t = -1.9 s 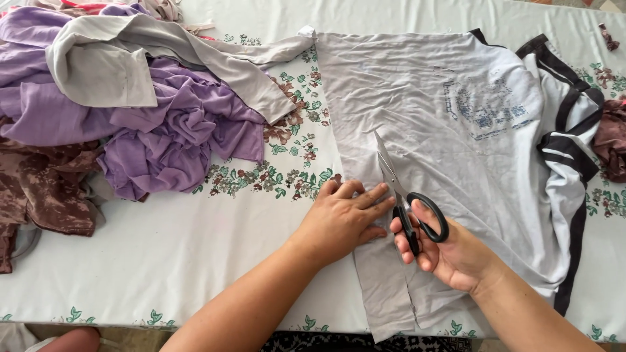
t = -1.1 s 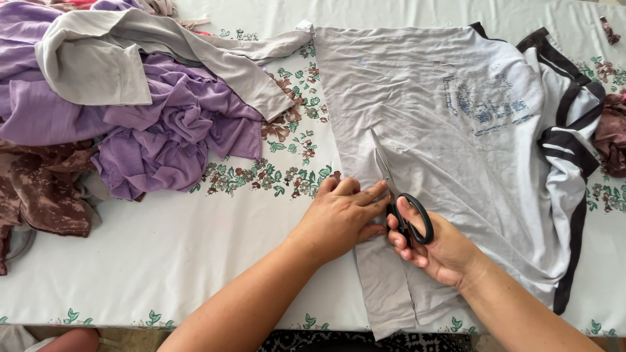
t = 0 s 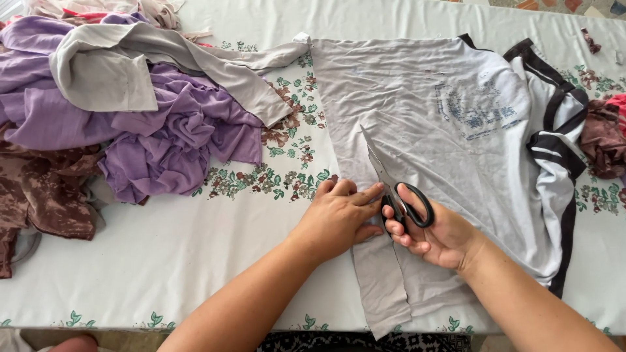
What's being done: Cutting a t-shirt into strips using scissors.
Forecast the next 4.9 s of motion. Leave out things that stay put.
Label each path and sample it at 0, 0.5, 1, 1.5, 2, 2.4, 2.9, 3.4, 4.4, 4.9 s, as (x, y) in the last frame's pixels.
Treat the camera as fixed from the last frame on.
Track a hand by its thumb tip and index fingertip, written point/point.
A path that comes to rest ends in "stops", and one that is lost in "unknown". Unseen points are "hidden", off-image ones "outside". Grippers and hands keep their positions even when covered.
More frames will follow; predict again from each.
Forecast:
black-handled scissors: (393, 186) (392, 175) (387, 176) (382, 151) (382, 153) (380, 152) (381, 152) (372, 142) (371, 114) (366, 97)
right hand: (405, 180)/(391, 215) (405, 166)/(387, 204) (397, 163)/(386, 199) (392, 138)/(379, 177) (389, 140)/(379, 176) (390, 141)/(378, 176) (392, 141)/(379, 175) (382, 127)/(369, 165) (379, 106)/(368, 141) (375, 89)/(359, 128)

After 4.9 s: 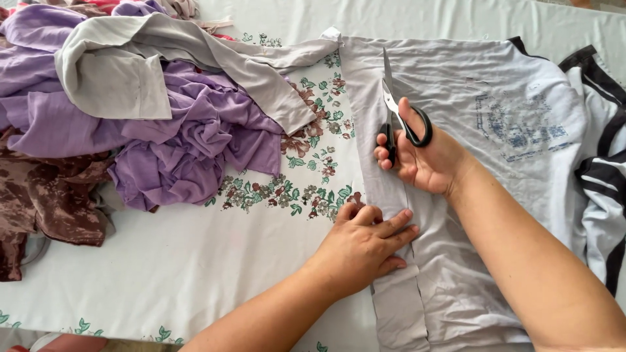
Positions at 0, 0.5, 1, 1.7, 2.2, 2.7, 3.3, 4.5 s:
black-handled scissors: (395, 110) (389, 113) (391, 88) (429, 54) outside (591, 266) (596, 261) (557, 235)
grey t-shirt with black trim: (504, 176) (504, 176) (504, 176) (504, 176) (504, 176) (451, 140) (474, 147) (491, 164)
grey fabric strip: (384, 191) (384, 191) (384, 191) (384, 191) (130, 78) (139, 87) stops
grey fabric strip with narrow end: (291, 55) (291, 55) (291, 55) (291, 55) (291, 55) (291, 55) (252, 71) (275, 116)
left hand: (404, 265)/(414, 231) (401, 263)/(413, 230) (402, 264)/(415, 230) (383, 245)/(408, 219) (391, 210)/(408, 185) (405, 103)/(386, 52) (271, 110)/(265, 83) (400, 247)/(408, 223)
right hand: (407, 101)/(384, 142) (397, 94)/(387, 132) (398, 72)/(389, 107) (438, 54)/(417, 86) (589, 286)/(582, 278) (559, 294)/(563, 277) (549, 276)/(559, 275) (530, 260)/(543, 250)

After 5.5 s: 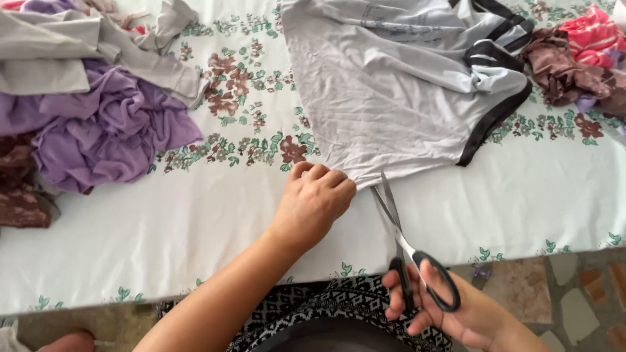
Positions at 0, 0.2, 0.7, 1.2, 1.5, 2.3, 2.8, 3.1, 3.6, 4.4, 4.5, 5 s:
black-handled scissors: (404, 244) (401, 236) (406, 251) (391, 230) (397, 246) (394, 217) (398, 237) (399, 237) (398, 231) (389, 211) (388, 213) (397, 201)
grey t-shirt with black trim: (396, 83) (403, 92) (401, 93) (401, 93) (401, 93) (403, 86) (403, 85) (408, 94) (406, 88) stops
left hand: (350, 196)/(347, 191) (344, 199)/(340, 196) (321, 212)/(326, 196) (356, 226)/(353, 190) (362, 228)/(359, 188) (365, 228)/(361, 193) (365, 226)/(362, 191) (364, 227)/(363, 192) (364, 228)/(367, 190) (364, 227)/(362, 194) (364, 227)/(361, 194) (367, 230)/(371, 183)
right hand: (425, 264)/(387, 285) (422, 249)/(391, 279) (413, 263)/(402, 290) (406, 233)/(389, 271) (407, 251)/(392, 285) (410, 218)/(391, 262) (411, 241)/(398, 278) (415, 237)/(396, 274) (413, 231)/(395, 273) (401, 211)/(388, 251) (401, 213)/(392, 250) (407, 194)/(397, 242)

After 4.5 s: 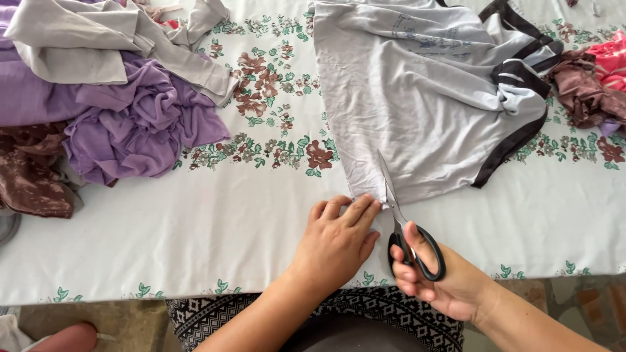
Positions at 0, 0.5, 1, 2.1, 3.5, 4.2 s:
black-handled scissors: (400, 220) (411, 208) (396, 197) (385, 154) (361, 98) (491, 131)
left hand: (376, 233)/(375, 200) (378, 236)/(385, 188) (382, 238)/(387, 202) (378, 233)/(386, 205) (375, 238)/(388, 205) (377, 239)/(381, 202)
right hand: (413, 220)/(402, 257) (421, 201)/(408, 250) (406, 191)/(398, 229) (393, 142)/(382, 185) (368, 86)/(357, 131) (470, 152)/(455, 162)

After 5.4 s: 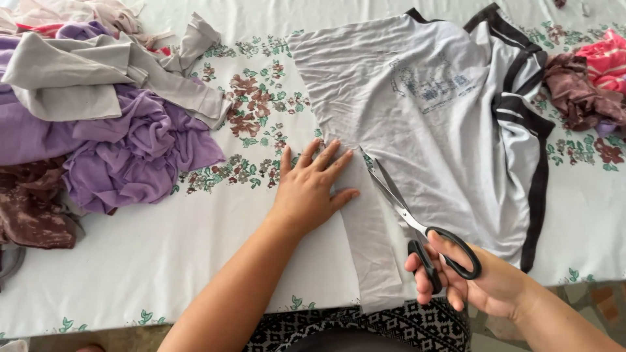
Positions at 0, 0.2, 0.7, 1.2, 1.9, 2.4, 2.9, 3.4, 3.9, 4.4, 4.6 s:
black-handled scissors: (416, 227) (396, 200) (384, 184) (377, 166) (370, 158) (366, 136) (363, 113) (356, 101) (346, 89) (338, 73) (328, 48)
right hand: (436, 232)/(412, 267) (413, 201)/(391, 236) (391, 180)/(385, 215) (387, 157)/(375, 199) (376, 147)/(371, 186) (373, 121)/(369, 162) (369, 99)/(364, 149) (362, 88)/(359, 134) (353, 76)/(351, 118) (343, 56)/(344, 97) (331, 28)/(331, 76)

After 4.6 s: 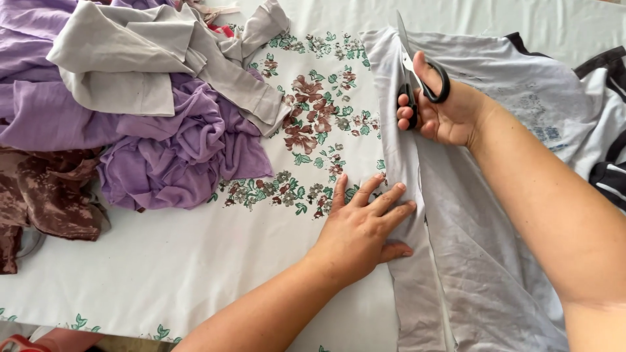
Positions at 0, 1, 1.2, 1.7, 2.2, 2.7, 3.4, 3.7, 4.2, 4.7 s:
black-handled scissors: (410, 70) (434, 62) (498, 144) outside outside (623, 308) (601, 308) outside (574, 299) (509, 274)
grey t-shirt with black trim: (523, 171) (523, 171) (523, 171) (523, 171) (509, 217) (448, 144) (476, 224) (465, 209) (449, 154) (472, 173)
grey fabric strip: (404, 205) (404, 205) (402, 214) (128, 84) (193, 101) stops
left hand: (408, 254)/(410, 204) (408, 248)/(412, 207) (398, 235)/(405, 219) (165, 145)/(41, 147) (458, 206)/(451, 160) (392, 99)/(366, 44) (457, 332)/(461, 312) (507, 192)/(513, 158) (497, 112)/(481, 66) (399, 298)/(401, 281)
right hand: (422, 49)/(405, 102) (438, 47)/(417, 78) (482, 174)/(466, 158) (625, 327)/outside (624, 334)/outside (584, 327)/(601, 316) (572, 327)/(589, 323) (582, 327)/(618, 332) (526, 323)/(603, 319) (490, 309)/(508, 299)

